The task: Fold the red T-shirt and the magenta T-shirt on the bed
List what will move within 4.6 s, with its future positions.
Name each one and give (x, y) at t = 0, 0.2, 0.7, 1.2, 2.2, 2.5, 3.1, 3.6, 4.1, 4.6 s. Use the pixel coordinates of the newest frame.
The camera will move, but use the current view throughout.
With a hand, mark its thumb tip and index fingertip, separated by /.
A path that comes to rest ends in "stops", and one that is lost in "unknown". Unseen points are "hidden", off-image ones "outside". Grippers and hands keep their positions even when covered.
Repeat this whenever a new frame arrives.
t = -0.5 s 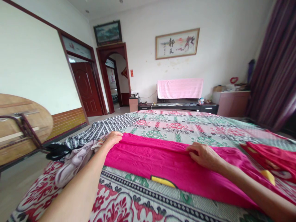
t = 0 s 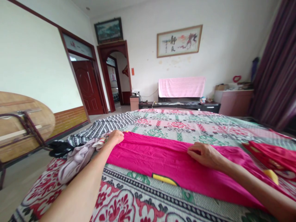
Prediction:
magenta T-shirt: (178, 163) (178, 163) (173, 162) (170, 157) (166, 158) (166, 158) (166, 157) (166, 158) (166, 157) (161, 155)
left hand: (122, 139)/(124, 139) (124, 136)/(126, 136) (127, 138)/(128, 137) (194, 153)/(195, 154) (193, 153)/(195, 154) (194, 153)/(197, 152) (198, 160)/(198, 157) (198, 161)/(203, 160) (196, 160)/(206, 163) (197, 161)/(206, 166)
right hand: (191, 151)/(192, 157) (193, 144)/(190, 148) (220, 148)/(216, 150) (216, 162)/(209, 160) (222, 156)/(213, 157) (225, 160)/(214, 159) (228, 163)/(212, 160) (232, 169)/(217, 167) (243, 165)/(232, 169) (244, 150)/(240, 147)

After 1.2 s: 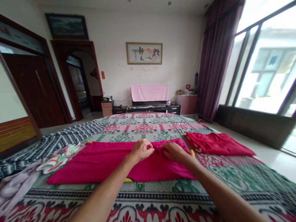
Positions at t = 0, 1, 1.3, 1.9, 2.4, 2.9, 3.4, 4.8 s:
magenta T-shirt: (132, 158) (129, 160) (128, 160) (127, 159) (128, 159) (128, 159) (125, 158) (123, 159)
left hand: (150, 149)/(151, 150) (150, 150)/(153, 150) (150, 149)/(152, 148) (153, 154)/(153, 152) (153, 155)/(156, 154) (152, 155)/(158, 155) (152, 156)/(159, 157) (160, 160)/(153, 147)
right hand: (165, 152)/(161, 152) (167, 147)/(163, 149) (169, 149)/(164, 151) (170, 151)/(162, 152) (173, 155)/(165, 156) (178, 150)/(173, 155) (181, 140)/(181, 138) (175, 146)/(172, 148)

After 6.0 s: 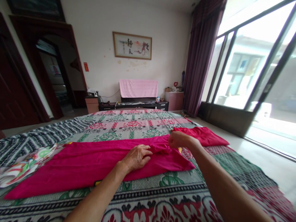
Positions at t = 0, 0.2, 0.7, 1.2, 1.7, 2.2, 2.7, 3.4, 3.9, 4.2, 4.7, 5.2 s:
magenta T-shirt: (113, 158) (114, 158) (114, 158) (114, 159) (114, 158) (113, 159) (114, 160) (114, 160) (114, 159) (113, 159) (109, 160) (126, 158)
left hand: (149, 157)/(154, 155) (149, 157)/(154, 155) (149, 158)/(154, 155) (145, 149)/(148, 150) (141, 149)/(147, 150) (148, 148)/(149, 149) (161, 160)/(163, 157) (166, 157)/(164, 159) (143, 139)/(147, 138) (143, 142)/(143, 143) (144, 149)/(144, 147) (92, 157)/(94, 154)

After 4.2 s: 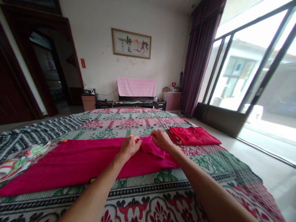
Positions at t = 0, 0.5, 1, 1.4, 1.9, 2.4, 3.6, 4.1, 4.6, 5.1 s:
magenta T-shirt: (109, 157) (106, 157) (123, 155) (121, 156) (120, 155) (121, 155) (113, 152) (117, 158) (135, 155) (136, 154)
left hand: (140, 141)/(140, 141) (140, 147)/(140, 145) (87, 154)/(90, 152) (41, 165)/(42, 160) (41, 164)/(37, 168) (42, 163)/(35, 167) (32, 166)/(32, 166) (64, 155)/(68, 149) (89, 163)/(93, 153) (89, 165)/(96, 152)
right hand: (154, 137)/(152, 136) (148, 144)/(146, 144) (147, 143)/(146, 144) (147, 143)/(146, 144) (147, 143)/(146, 143) (138, 137)/(134, 135) (66, 140)/(63, 140) (83, 131)/(81, 131) (102, 133)/(102, 133) (100, 142)/(101, 130)

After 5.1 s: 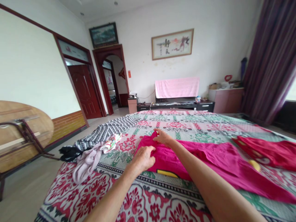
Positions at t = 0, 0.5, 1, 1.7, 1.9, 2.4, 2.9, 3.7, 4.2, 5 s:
left hand: (153, 158)/(156, 149) (148, 149)/(149, 148) (155, 169)/(157, 165) (154, 167)/(158, 168) (150, 152)/(153, 149) (145, 151)/(139, 144) (146, 152)/(140, 145) (130, 157)/(135, 152) (133, 168)/(137, 159) (144, 151)/(146, 148)
right hand: (155, 140)/(154, 130) (160, 142)/(156, 132) (158, 137)/(156, 136) (161, 139)/(157, 134) (162, 139)/(159, 133) (154, 142)/(153, 140) (157, 143)/(155, 140) (164, 160)/(157, 154) stops

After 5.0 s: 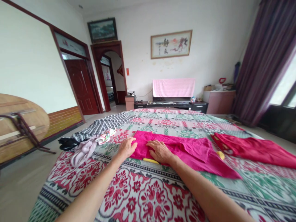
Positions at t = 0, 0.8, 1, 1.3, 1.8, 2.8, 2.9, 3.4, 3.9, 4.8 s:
left hand: (134, 143)/(136, 141) (140, 147)/(142, 144) (141, 149)/(140, 149) (140, 158)/(141, 154) (138, 153)/(141, 153) (136, 153)/(141, 153) (136, 152)/(141, 152) (137, 152)/(141, 152) (138, 153)/(143, 153) (131, 148)/(126, 153)
right hand: (151, 151)/(146, 145) (157, 137)/(154, 133) (152, 132)/(154, 135) (150, 134)/(151, 135) (150, 131)/(150, 132) (152, 132)/(151, 128) (152, 132)/(151, 127) (152, 133)/(152, 129) (153, 132)/(152, 128) (149, 135)/(147, 135)

